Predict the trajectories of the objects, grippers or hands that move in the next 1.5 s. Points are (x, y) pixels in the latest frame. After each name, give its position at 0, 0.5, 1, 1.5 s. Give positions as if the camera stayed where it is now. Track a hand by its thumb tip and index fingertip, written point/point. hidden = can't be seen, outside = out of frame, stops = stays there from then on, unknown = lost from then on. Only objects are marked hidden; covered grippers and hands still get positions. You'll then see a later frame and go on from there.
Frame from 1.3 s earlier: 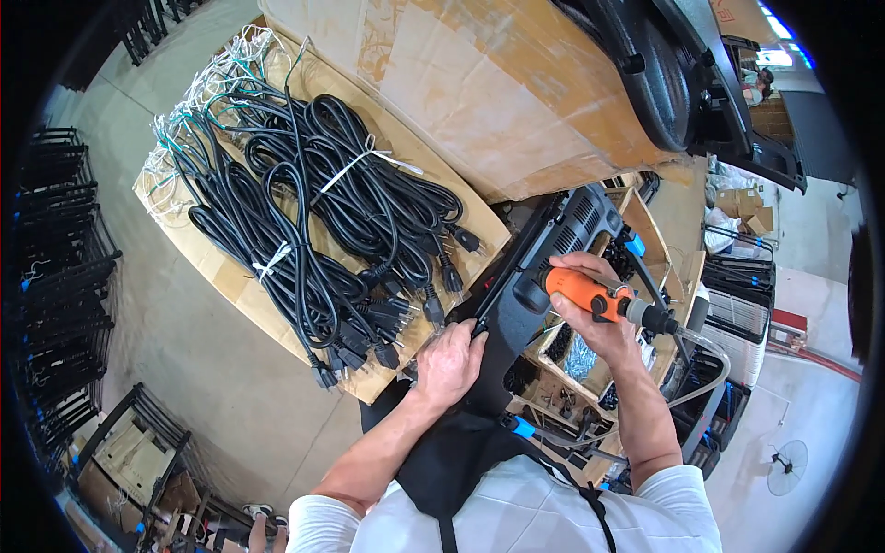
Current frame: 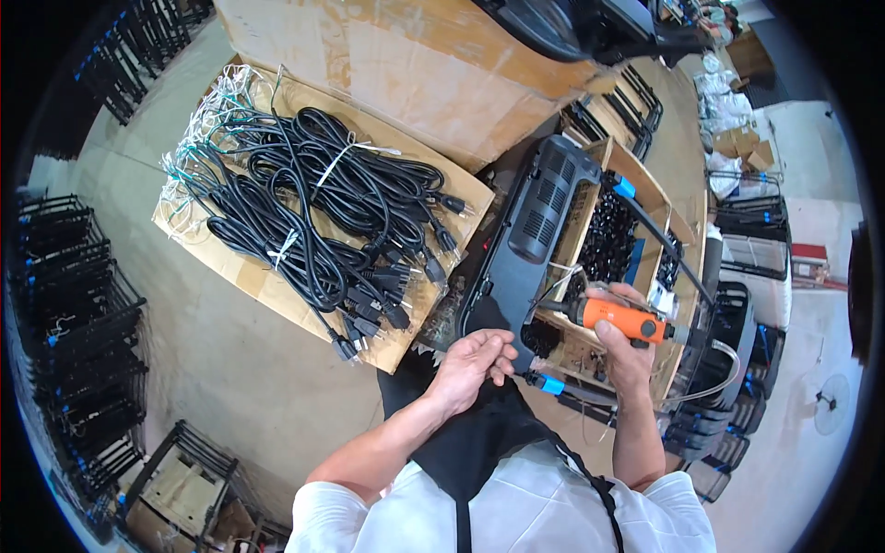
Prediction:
orange pneumatic screwdriver: (618, 319) (617, 408) (596, 437) (588, 433)
left hand: (496, 337)/(508, 339) (530, 378)/(535, 384) (513, 394)/(516, 403) (511, 376)/(520, 383)
right hand: (600, 325)/(613, 288) (600, 411)/(619, 379) (576, 441)/(595, 412) (564, 435)/(581, 409)

